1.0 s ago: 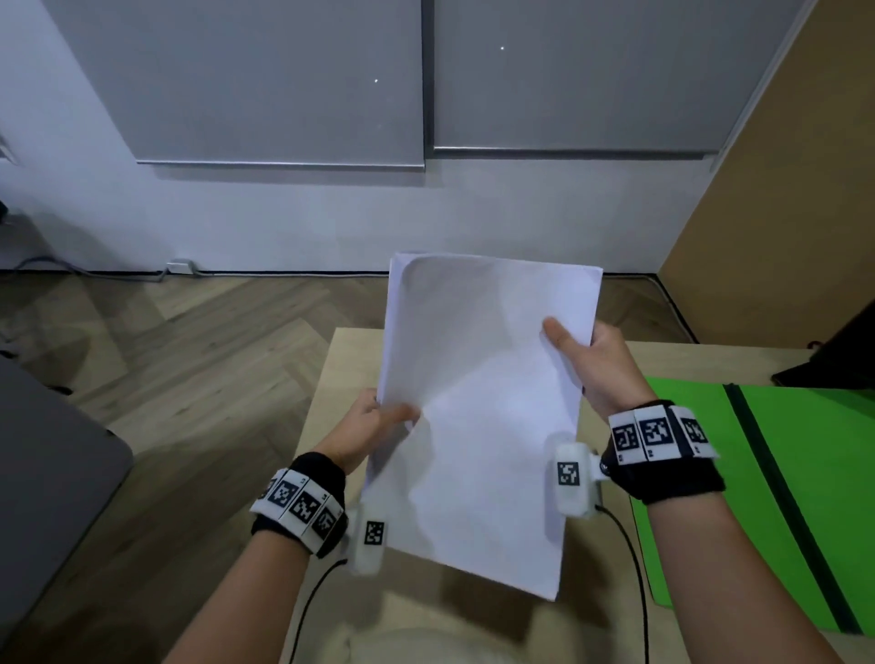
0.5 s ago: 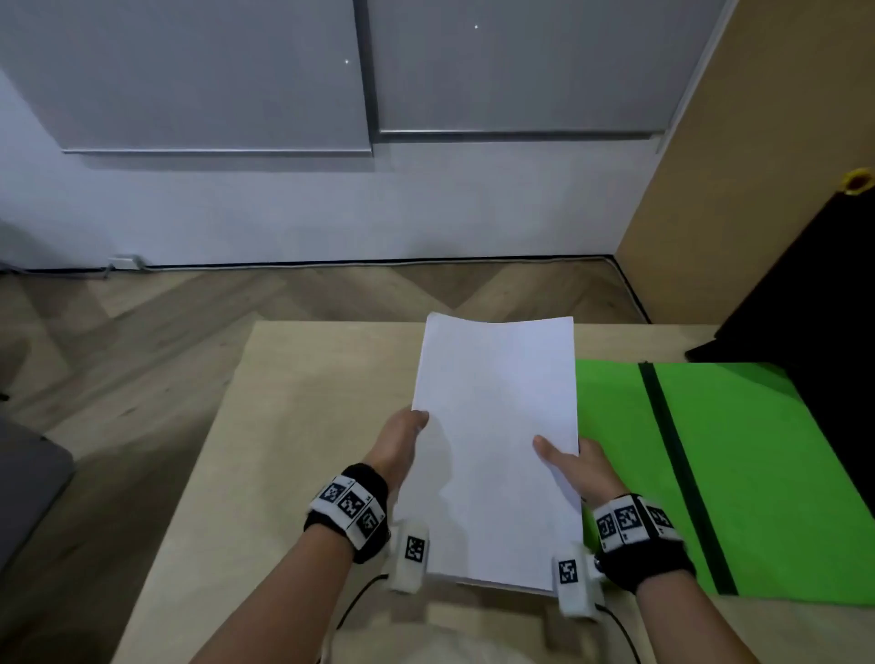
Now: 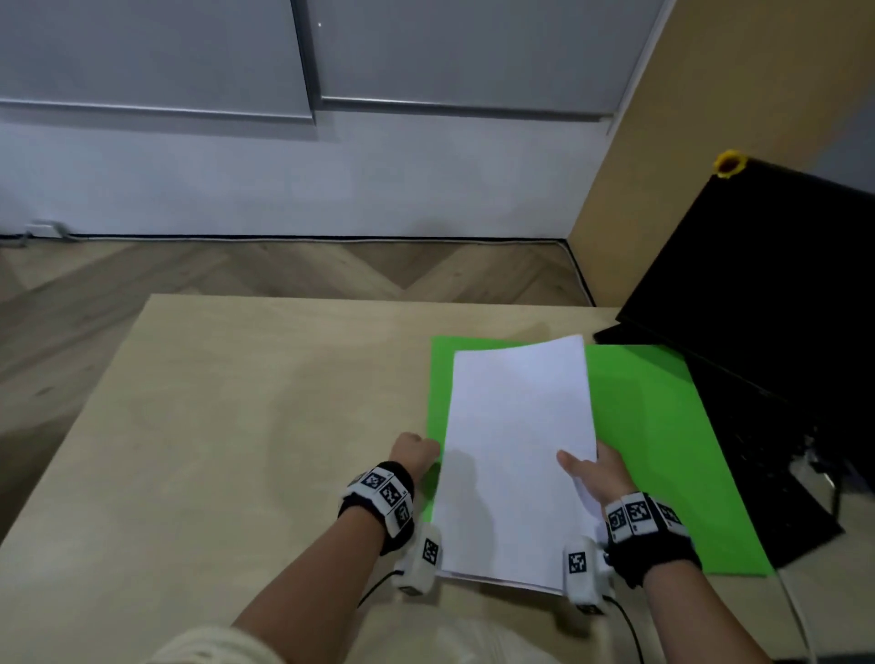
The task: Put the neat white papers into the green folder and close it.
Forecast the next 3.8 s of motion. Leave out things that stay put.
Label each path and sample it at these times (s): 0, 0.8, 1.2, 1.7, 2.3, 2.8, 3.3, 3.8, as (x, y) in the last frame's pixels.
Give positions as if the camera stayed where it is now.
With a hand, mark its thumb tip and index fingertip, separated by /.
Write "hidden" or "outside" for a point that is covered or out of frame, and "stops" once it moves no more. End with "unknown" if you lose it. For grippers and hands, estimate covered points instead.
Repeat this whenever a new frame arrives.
stack of white papers: (520, 461) (560, 457) (501, 435) (483, 433) (489, 441) hidden hidden hidden
green folder: (632, 445) (453, 426) (394, 422) (388, 420) (405, 426) (488, 427) (487, 436) (394, 422)
left hand: (432, 452)/(435, 461) (399, 402)/(393, 385) (330, 391)/(331, 376) (339, 389)/(359, 371) (391, 400)/(413, 408) (403, 455)/(405, 456) (424, 460)/(419, 451) (325, 451)/(319, 445)
right hand: (555, 452)/(577, 429) (602, 456)/(606, 437) (541, 431)/(547, 409) (523, 427)/(531, 418) (423, 347)/(437, 338) (554, 439)/(548, 424) (554, 478)/(570, 474) (458, 451)/(460, 452)

